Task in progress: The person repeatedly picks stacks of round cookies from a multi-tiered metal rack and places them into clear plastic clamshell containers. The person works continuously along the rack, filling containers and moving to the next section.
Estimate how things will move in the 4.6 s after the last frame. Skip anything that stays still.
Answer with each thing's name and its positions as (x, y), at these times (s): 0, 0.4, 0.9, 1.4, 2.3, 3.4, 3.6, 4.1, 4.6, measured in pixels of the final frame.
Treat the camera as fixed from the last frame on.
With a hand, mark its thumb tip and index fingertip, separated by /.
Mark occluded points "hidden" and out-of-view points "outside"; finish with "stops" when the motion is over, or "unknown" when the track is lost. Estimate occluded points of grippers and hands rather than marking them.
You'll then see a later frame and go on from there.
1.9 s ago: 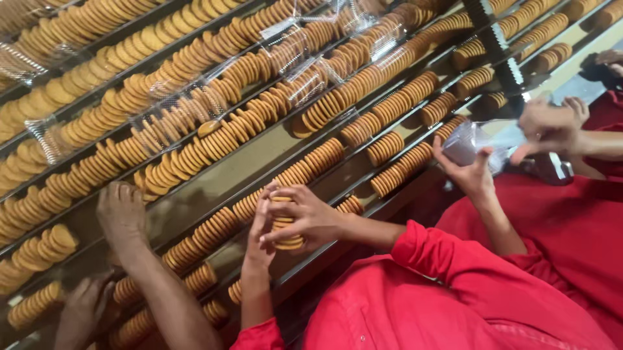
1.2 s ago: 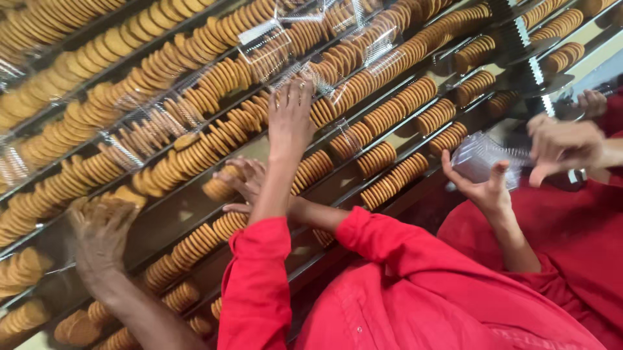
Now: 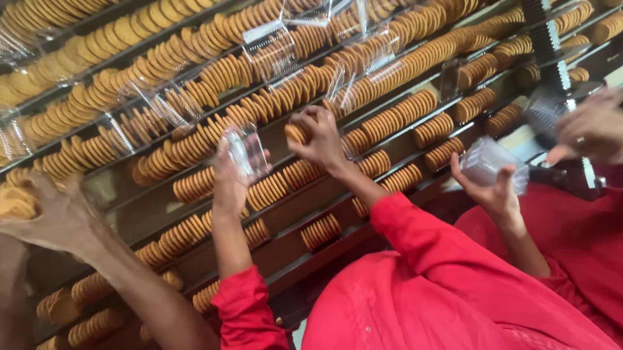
clear plastic tray: (247, 153) (279, 187) hidden hidden hidden hidden hidden hidden hidden
stack of round cookies: (300, 132) (290, 188) (267, 146) (279, 147) hidden hidden hidden hidden hidden
clear plastic tray: hidden (334, 101) (345, 95) (236, 192) (323, 195) (317, 177) (322, 185) (307, 196) hidden
left hand: (226, 145)/(235, 124) (257, 168)/(286, 156) (326, 102)/(329, 80) (245, 199)/(245, 201) (332, 208)/(324, 198) (332, 180)/(320, 172) (332, 199)/(332, 187) (327, 203)/(315, 193) (322, 193)/(316, 186)
right hand: (288, 144)/(289, 121) (291, 215)/(268, 185) (253, 155)/(268, 113) (271, 162)/(277, 129) (369, 171)/(366, 165) (447, 118)/(449, 140) (404, 88)/(413, 67) (368, 77)/(372, 73) (372, 167)/(370, 161)

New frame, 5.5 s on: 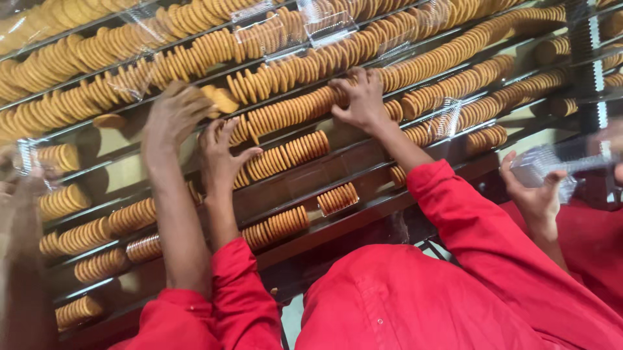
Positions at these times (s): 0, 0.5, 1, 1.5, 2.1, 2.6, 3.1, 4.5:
long row of round cookies: (287, 113) (285, 122) (290, 144) (306, 181) (312, 179) (321, 177) hidden hidden
clear plastic tray: hidden hidden hidden hidden hidden hidden (382, 57) (411, 122)
left hand: (258, 148)/(230, 119) (260, 154)/(242, 126) (273, 167)/(252, 145) (244, 89)/(249, 79) (207, 49)/(195, 39) (368, 130)/(360, 115) (374, 70)/(383, 60) (395, 95)/(390, 90)
right hand: (336, 107)/(335, 83) (320, 133)/(317, 97) (337, 148)/(331, 113) (336, 189)/(336, 151) (326, 187)/(313, 166) (375, 88)/(381, 82) (469, 127)/(464, 113) (433, 77)/(440, 53)

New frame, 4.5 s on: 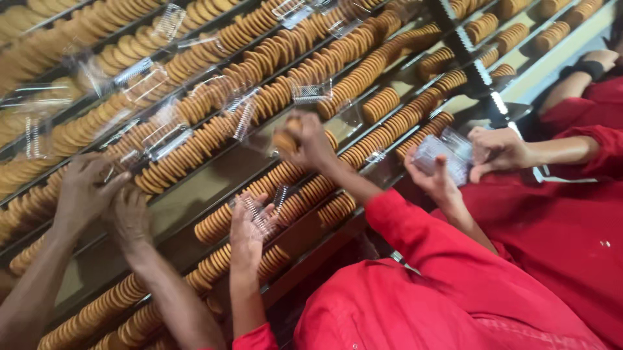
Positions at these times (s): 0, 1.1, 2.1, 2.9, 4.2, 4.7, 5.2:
stack of round cookies: (288, 136) (312, 128) hidden hidden hidden hidden hidden
clear plastic tray: hidden hidden (367, 225) (318, 154) hidden hidden hidden
stack of round cookies: hidden hidden (343, 88) (338, 151) hidden hidden hidden
clear plastic tray: hidden hidden hidden hidden (329, 124) (343, 130) hidden
stack of round cookies: hidden hidden hidden hidden (374, 67) (371, 106) (319, 108)
left hand: (227, 197)/(232, 185) (263, 169)/(252, 165) (381, 234)/(369, 207) (309, 147)/(313, 133) (318, 124)/(314, 110) (348, 131)/(338, 122) (372, 144)/(371, 140)
right hand: (277, 157)/(278, 133) (299, 144)/(304, 120) (316, 105)/(315, 89) (333, 166)/(328, 138) (353, 92)/(358, 66) (358, 134)/(347, 94) (360, 80)/(370, 55)

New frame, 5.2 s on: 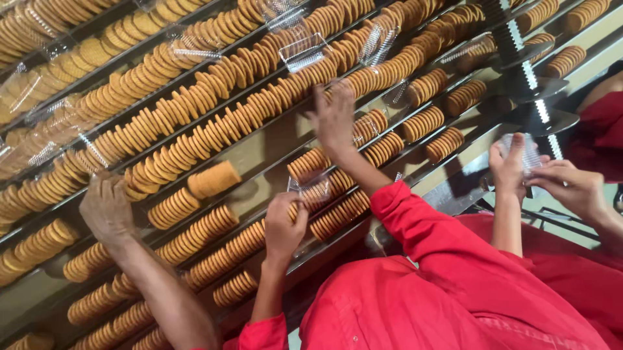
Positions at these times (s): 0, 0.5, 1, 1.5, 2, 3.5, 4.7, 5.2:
clear plastic tray: (310, 190) (277, 197) (289, 183) (303, 171) (313, 136) hidden hidden hidden
stack of round cookies: (339, 92) (332, 96) (313, 141) (320, 167) (331, 127) hidden hidden hidden
clear plastic tray: hidden hidden hidden hidden hidden hidden (321, 153) (375, 159)
stack of round cookies: hidden hidden hidden hidden hidden hidden (382, 68) (391, 156)
left hand: (298, 205)/(297, 200) (280, 187)/(275, 173) (266, 174)/(284, 158) (297, 151)/(313, 143) (295, 108)/(310, 112) (325, 150)/(336, 137) (336, 155)/(322, 149) (359, 139)/(383, 119)
right hand: (302, 119)/(312, 93) (314, 110)/(319, 84) (303, 169)/(299, 134) (324, 197)/(304, 167) (321, 148)/(318, 107) (357, 182)/(344, 158) (369, 82)/(375, 60) (402, 184)/(390, 173)

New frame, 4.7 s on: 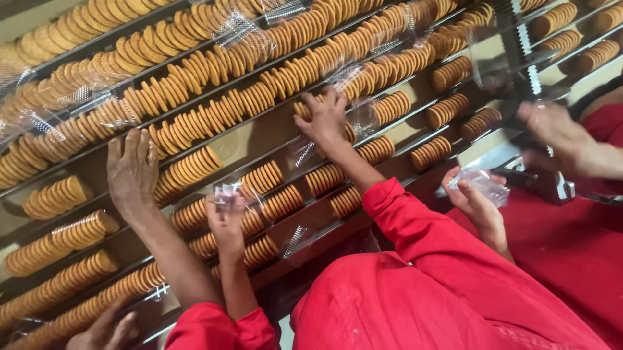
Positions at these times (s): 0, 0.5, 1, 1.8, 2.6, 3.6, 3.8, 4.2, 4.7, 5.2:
clear plastic tray: (228, 196) (274, 211) hidden hidden hidden hidden hidden hidden hidden hidden
stack of round cookies: (311, 107) (288, 211) (280, 119) hidden hidden hidden hidden hidden hidden hidden
stack of round cookies: hidden hidden hidden (347, 87) (356, 139) (383, 82) (340, 91) hidden hidden hidden
clear plastic tray: hidden hidden hidden hidden hidden hidden hidden (272, 194) (381, 147) (363, 141)
stack of round cookies: hidden hidden hidden hidden hidden hidden hidden hidden (414, 53) (435, 42)
left hand: (242, 200)/(231, 191) (255, 191)/(289, 169) (314, 171)/(299, 158) (299, 180)/(302, 168) (321, 136)/(325, 121) (351, 116)/(340, 100) (311, 135)/(307, 121) (243, 193)/(249, 178) (370, 134)/(382, 119) (351, 134)/(357, 122)
right hand: (298, 120)/(304, 98) (301, 239)/(277, 233) (271, 135)/(282, 89) (330, 101)/(329, 83) (354, 155)/(351, 131) (362, 109)/(379, 57) (329, 109)/(348, 58) (328, 107)/(337, 84) (371, 77)/(375, 57) (393, 65)/(398, 44)

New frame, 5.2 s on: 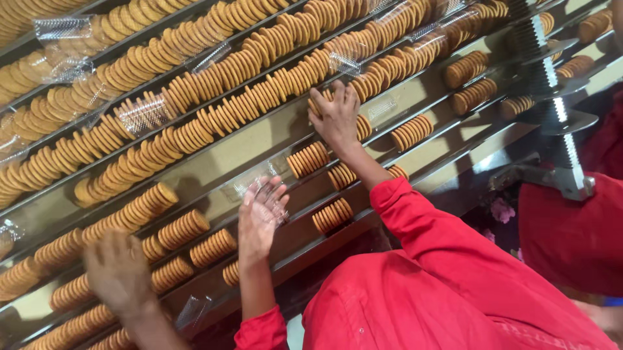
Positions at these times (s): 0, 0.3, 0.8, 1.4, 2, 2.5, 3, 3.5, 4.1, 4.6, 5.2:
clear plastic tray: (265, 201) (273, 196) (286, 209) hidden hidden hidden hidden hidden hidden hidden hidden
stack of round cookies: (326, 101) (327, 101) (303, 212) (275, 135) (210, 166) stops
clear plastic tray: hidden hidden hidden hidden (318, 215) (392, 234) (339, 170) (350, 161) hidden hidden hidden
stack of round cookies: hidden hidden hidden hidden (372, 73) (381, 71) (377, 73) (386, 156) (354, 84) (271, 131) (271, 131)
clear plastic tray: hidden hidden hidden hidden hidden hidden hidden hidden (262, 122) (329, 168) (352, 164)
left hand: (245, 199)/(262, 179) (253, 192)/(268, 173) (290, 209)/(284, 178) (258, 206)/(246, 188) (310, 213)/(316, 209) (399, 253)/(396, 229) (322, 164)/(335, 151) (345, 142)/(360, 134) (283, 140)/(279, 135) (327, 158)/(306, 144) (346, 155)/(340, 136)
right hand: (312, 111)/(312, 91) (311, 111)/(315, 86) (300, 236)/(279, 222) (274, 148)/(274, 117) (337, 93)/(345, 73) (343, 91)/(349, 69) (353, 91)/(361, 58) (386, 178)/(371, 147) (323, 106)/(341, 60) (369, 76)/(376, 53) (394, 62)/(401, 39)

